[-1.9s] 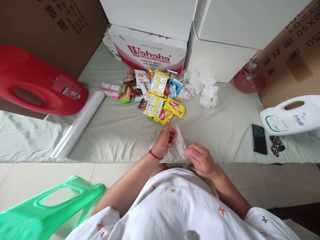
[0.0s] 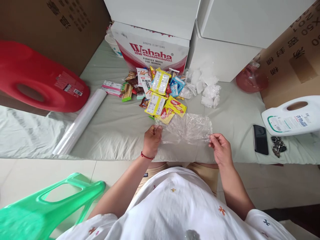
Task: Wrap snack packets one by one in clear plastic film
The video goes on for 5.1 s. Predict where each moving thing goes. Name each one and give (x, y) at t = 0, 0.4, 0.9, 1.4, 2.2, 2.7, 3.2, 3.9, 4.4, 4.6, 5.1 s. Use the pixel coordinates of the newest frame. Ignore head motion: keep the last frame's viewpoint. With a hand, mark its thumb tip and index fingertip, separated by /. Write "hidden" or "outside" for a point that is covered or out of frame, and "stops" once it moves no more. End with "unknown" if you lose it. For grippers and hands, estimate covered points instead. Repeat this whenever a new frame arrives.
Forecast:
clear plastic film sheet: (185, 129) (184, 133) (180, 134) (181, 139) (181, 138) (179, 138) (180, 133) (187, 141) (186, 143) (187, 141) (183, 138)
left hand: (162, 126)/(160, 132) (157, 126)/(152, 127) (197, 158)/(194, 146) (187, 136)/(184, 143) (188, 141)/(189, 143) (188, 143)/(189, 143) (180, 136)/(181, 139) (174, 132)/(174, 136) (157, 129)/(157, 133) (157, 128)/(158, 132) (155, 124)/(156, 127)
right hand: (211, 135)/(211, 138) (212, 134)/(213, 137) (208, 134)/(208, 136) (207, 133)/(207, 136) (205, 133)/(200, 138) (199, 133)/(196, 138) (201, 136)/(201, 140) (204, 140)/(206, 144) (219, 135)/(222, 137) (218, 121)/(219, 124) (194, 158)/(187, 152)

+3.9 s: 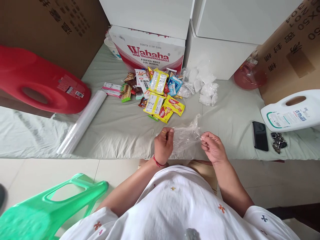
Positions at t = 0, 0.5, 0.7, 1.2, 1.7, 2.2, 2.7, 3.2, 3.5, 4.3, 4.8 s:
clear plastic film sheet: (185, 138) (185, 141) (186, 139) (182, 136) (184, 136) (186, 137) (184, 135) (184, 136) (187, 136) (200, 138) (200, 138)
left hand: (172, 130)/(173, 134) (155, 127)/(156, 132) (156, 126)/(157, 130) (154, 122)/(155, 126) (157, 121)/(158, 125) (159, 119)/(160, 122) (159, 120)/(160, 122) (157, 118)/(158, 123) (156, 119)/(156, 122) (184, 137)/(190, 138) (187, 126)/(184, 128)
right hand: (201, 137)/(204, 141) (217, 132)/(220, 134) (216, 118)/(217, 121) (193, 155)/(186, 150) (191, 151)/(184, 151) (213, 144)/(203, 143) (186, 133)/(190, 122) (187, 139)/(183, 141) (176, 158)/(176, 162) unknown

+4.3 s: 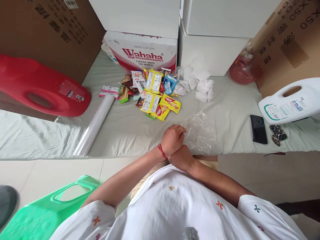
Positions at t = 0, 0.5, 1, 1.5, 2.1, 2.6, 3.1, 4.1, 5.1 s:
clear plastic film sheet: (196, 133) (197, 134) (191, 131) (196, 137) (193, 142) (170, 141) (160, 141) (172, 137) (180, 136)
left hand: (181, 133)/(186, 134) (184, 123)/(181, 125) (166, 117)/(162, 112) (182, 125)/(182, 125) (192, 129)/(188, 126) (148, 140)/(147, 135) (133, 128)/(132, 127) (155, 160)/(159, 158) (173, 138)/(173, 127)

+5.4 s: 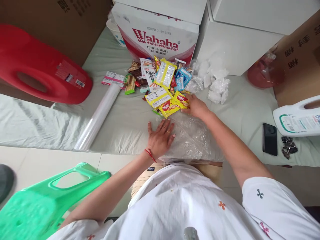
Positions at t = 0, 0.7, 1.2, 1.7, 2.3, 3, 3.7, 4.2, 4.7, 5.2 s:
yellow Nabati wafer packet: (181, 101) (176, 133) (177, 135) (177, 135) (177, 135) (177, 135) (180, 129) (181, 131) (180, 126) (180, 124)
yellow Nabati wafer packet: (169, 107) (169, 107) (168, 109) (195, 95) (177, 132) (177, 132) (180, 126) (180, 127) (178, 122) (178, 122)
left hand: (175, 135)/(176, 124) (166, 131)/(172, 122) (159, 130)/(164, 126) (161, 128)/(164, 122) (159, 121)/(154, 108) (158, 119)/(151, 108) (155, 130)/(158, 134) (171, 142)/(174, 136) (179, 130)/(181, 126) (179, 131)/(182, 126)
right hand: (183, 110)/(185, 95) (183, 140)/(177, 125) (175, 105)/(175, 99) (203, 91)/(208, 92) (187, 119)/(188, 118) (182, 119)/(182, 105) (195, 123)/(193, 125) (194, 128)/(189, 130) (194, 127)/(189, 129) (195, 149)/(191, 150)

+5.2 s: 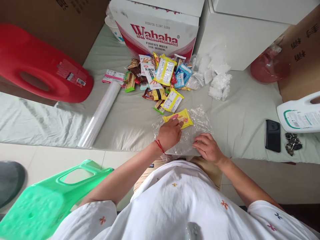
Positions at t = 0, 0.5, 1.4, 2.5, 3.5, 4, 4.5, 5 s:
clear plastic film sheet: (185, 132) (176, 128) (167, 123) (182, 122) (185, 123) (186, 122) (189, 122) (184, 122)
yellow Nabati wafer packet: (180, 121) (181, 123) (174, 123) (181, 124) (181, 127) (182, 126) (184, 127) (185, 125)
yellow Nabati wafer packet: (178, 119) (180, 121) (173, 118) (181, 122) (181, 124) (182, 124) (183, 124) (184, 123)
left hand: (179, 128)/(182, 124) (179, 126)/(181, 129) (149, 120)/(147, 118) (176, 117)/(176, 120) (176, 120)/(177, 122) (178, 121)/(182, 116) (182, 122)/(190, 112) (182, 123)/(189, 116)
right hand: (195, 146)/(191, 147) (180, 112)/(179, 114) (178, 112)/(179, 115) (190, 112)/(188, 101) (206, 113)/(206, 114) (208, 112)/(208, 106) (208, 111)/(208, 112) (198, 106)/(197, 106)

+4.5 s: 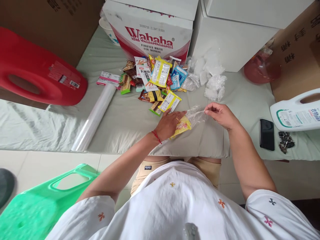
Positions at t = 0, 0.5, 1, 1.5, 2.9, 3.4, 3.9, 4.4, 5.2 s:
clear plastic film sheet: (186, 123) (181, 123) (177, 127) (174, 127) (182, 121) (184, 120) (187, 117) (186, 118) (177, 120)
yellow Nabati wafer packet: (181, 128) (182, 126) (174, 129) (173, 129) (174, 131) (178, 124) (182, 121) (182, 122) (180, 119)
yellow Nabati wafer packet: (181, 125) (181, 124) (173, 127) (172, 127) (173, 129) (178, 122) (181, 119) (181, 120) (179, 118)
left hand: (179, 123)/(187, 113) (179, 124)/(185, 117) (166, 116)/(169, 111) (163, 132)/(162, 134) (172, 127)/(175, 127) (168, 123)/(172, 119) (176, 126)/(179, 118) (178, 128)/(180, 120) (169, 128)/(171, 119)
right hand: (204, 112)/(205, 113) (194, 107)/(193, 107) (177, 120)/(171, 113) (176, 122)/(171, 114) (179, 129)/(171, 118) (176, 138)/(171, 128) (199, 110)/(201, 107) (190, 108)/(193, 110) (170, 126)/(169, 118)

